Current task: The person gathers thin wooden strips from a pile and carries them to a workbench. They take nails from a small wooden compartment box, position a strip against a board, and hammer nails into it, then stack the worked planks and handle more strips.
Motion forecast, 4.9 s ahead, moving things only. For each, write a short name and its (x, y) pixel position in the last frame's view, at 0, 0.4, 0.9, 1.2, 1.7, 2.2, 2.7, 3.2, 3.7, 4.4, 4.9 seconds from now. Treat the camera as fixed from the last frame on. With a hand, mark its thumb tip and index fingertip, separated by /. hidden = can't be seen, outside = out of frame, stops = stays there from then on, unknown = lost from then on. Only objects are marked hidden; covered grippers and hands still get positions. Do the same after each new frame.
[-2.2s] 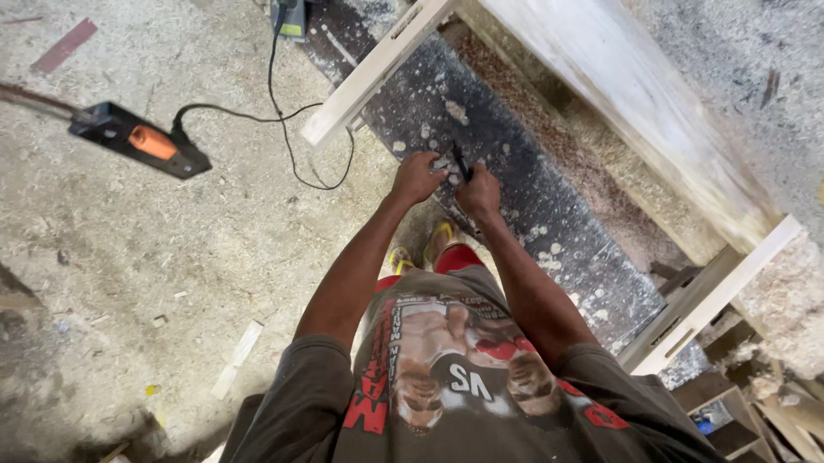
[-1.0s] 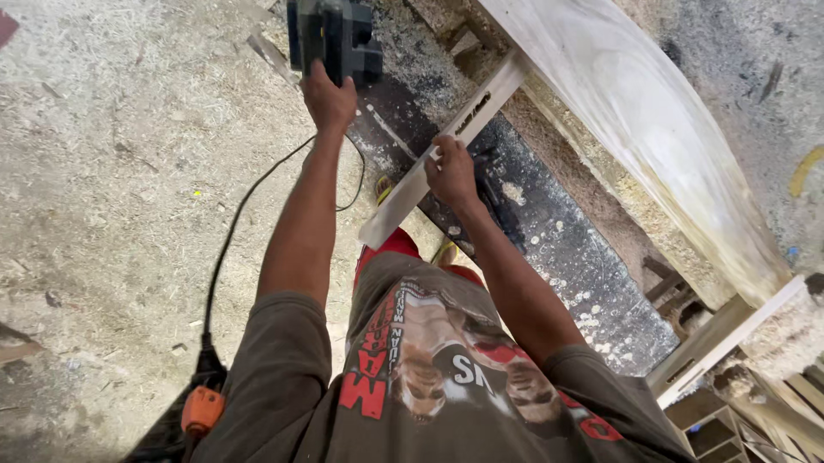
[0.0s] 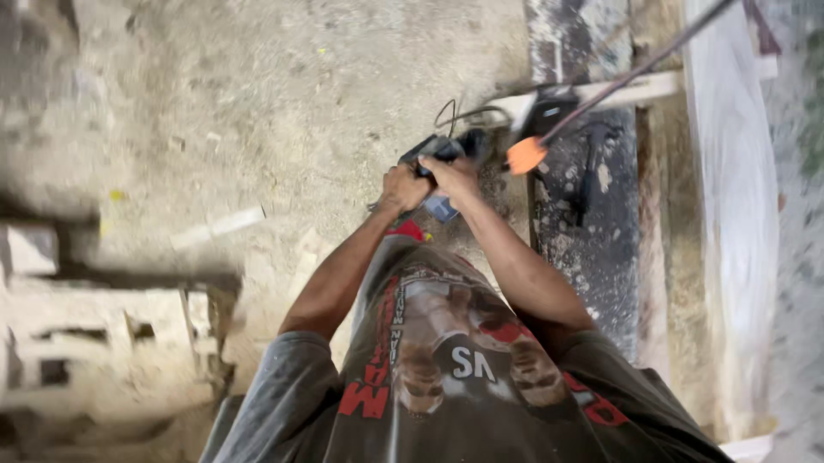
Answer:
electric hand planer: (440, 167) (306, 235) (91, 426) outside outside stops
left hand: (433, 175)/(425, 172) (304, 262)/(300, 253) (109, 429)/(119, 418) outside (115, 358)/(115, 358) (407, 227)/(408, 228) (572, 229)/(567, 224) (598, 158)/(595, 152) (594, 262)/(590, 259) outside/(544, 456) outside
right hand: (420, 154)/(429, 165) (287, 243)/(299, 246) (102, 441)/(102, 420) outside/(103, 448) (156, 363)/(144, 358) (406, 236)/(406, 238) (553, 232)/(555, 228) (572, 172)/(580, 182) (584, 252)/(579, 257) outside outside

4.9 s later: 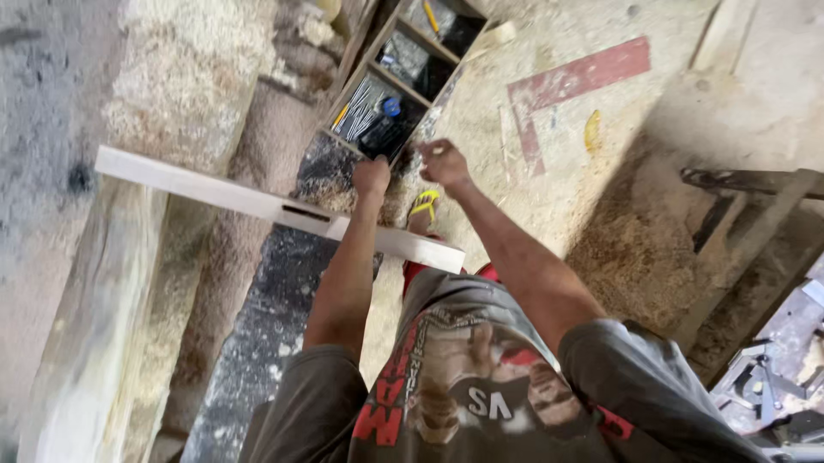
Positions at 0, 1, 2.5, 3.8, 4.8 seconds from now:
wooden compartment box of nails: (406, 71) (783, 329) outside hidden hidden
wide curved wooden board: (84, 347) (84, 347) (84, 347) (84, 347) (114, 401)
left hand: (386, 132)/(378, 158) (660, 266)/(649, 260) outside (259, 409)/(262, 400) outside/(129, 460)
right hand: (410, 131)/(421, 139) (713, 309)/(702, 308) outside (250, 405)/(257, 392) (101, 383)/(119, 366)

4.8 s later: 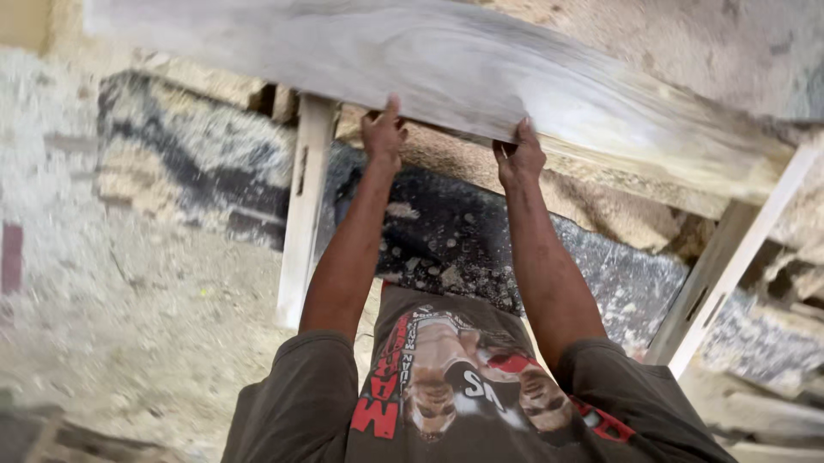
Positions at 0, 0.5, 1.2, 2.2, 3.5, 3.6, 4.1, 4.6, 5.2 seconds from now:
black claw hammer: (348, 206) (348, 206) (348, 206) (371, 163) (375, 22) (372, 21) (381, 10) (378, 7) (378, 16)
wide curved wooden board: (451, 71) (533, 119) (534, 102) (492, 100) (534, 98) (528, 89) (536, 83) (534, 79) (526, 85)
pale wooden strip with mortise: (306, 180) (301, 161) (297, 182) (331, 140) (273, 146) (257, 148) (260, 157) stops
pale wooden strip with mortise: (736, 264) (775, 297) outside (708, 228) stops
left hand: (393, 89)/(379, 91) (417, 105)/(416, 109) (452, 114)/(448, 134) (350, 158)/(314, 124) (283, 154)/(242, 138) (267, 158)/(221, 140) (266, 161)/(226, 142) (261, 156)/(212, 137) (269, 162)/(225, 140)
right hand: (530, 108)/(520, 104) (575, 148)/(560, 148) (574, 146)/(558, 151) (359, 174)/(379, 145) (374, 110)/(382, 3) (372, 105)/outside (384, 94)/outside (379, 93)/outside (379, 99)/outside

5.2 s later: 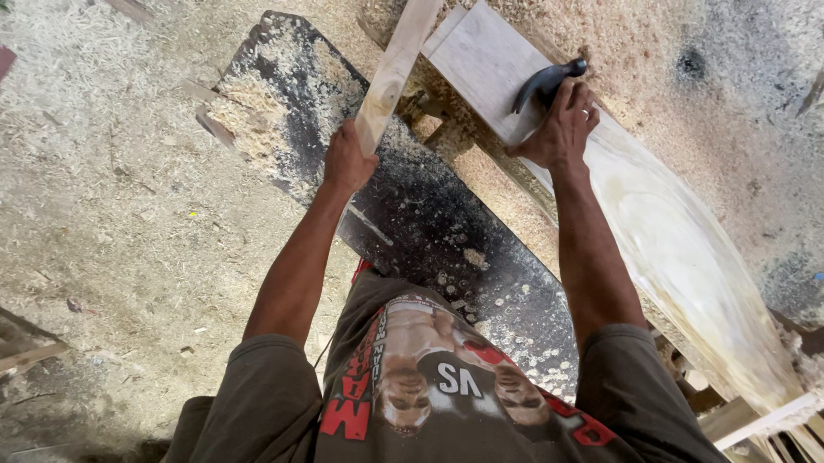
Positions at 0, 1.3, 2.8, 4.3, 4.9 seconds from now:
black claw hammer: (552, 93) (547, 99) outside outside outside
wide curved wooden board: (644, 219) (564, 127) stops
pale wooden strip with mortise: (363, 139) (394, 78) (393, 75) (372, 142) (370, 143)
left hand: (380, 158)/(350, 117) (458, 68)/(385, 30) (454, 76)/(397, 46) (461, 77)/(412, 49) (463, 78)/(416, 52)
right hand: (506, 154)/(568, 78) (541, 114)/(557, 95) (527, 6)/(544, 9) outside outside

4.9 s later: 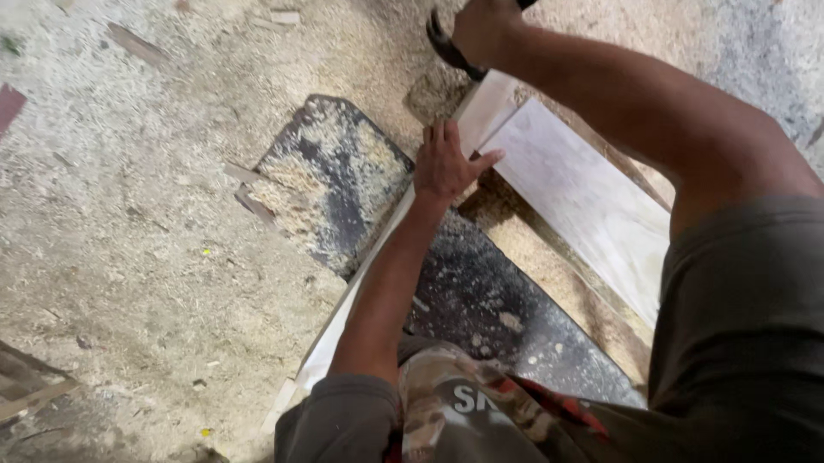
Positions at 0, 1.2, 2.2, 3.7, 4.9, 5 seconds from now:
black claw hammer: (461, 41) (444, 22) outside (478, 34) (489, 41) (512, 35)
left hand: (502, 153)/(453, 123) (506, 156)/(459, 123) (508, 168)/(462, 123) (464, 159)/(456, 124) (460, 153)/(453, 119) (468, 158)/(457, 110)
right hand: (449, 44)/(467, 42) (447, 16)/(466, 17) (467, 19)/(484, 24) (478, 14)/(494, 23) (504, 22)/(516, 36) (514, 26)/(525, 41)

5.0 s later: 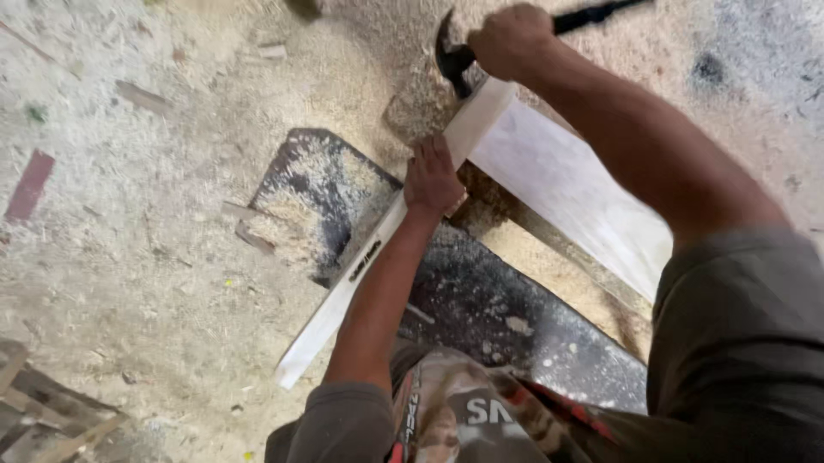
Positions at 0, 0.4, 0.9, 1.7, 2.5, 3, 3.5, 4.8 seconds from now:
black claw hammer: (483, 49) (583, 76) (587, 91) (577, 97) (590, 373) outside outside (795, 408)
pale wooden strip with mortise: (393, 225) (397, 221) (392, 224) (393, 223) (431, 259) (431, 259) (431, 259) hidden
left hand: (458, 170)/(439, 126) (442, 169)/(432, 139) (441, 166)/(428, 139) (441, 171)/(425, 139) (533, 315)/(546, 277) (572, 407)/(588, 386) (653, 431)/(663, 414) (774, 424)/(815, 385)
right hand: (484, 40)/(496, 53) (594, 98)/(583, 74) (597, 105)/(588, 94) (585, 117)/(573, 96) (587, 362)/(585, 365) (602, 462)/(596, 462) outside (788, 410)/(794, 402)

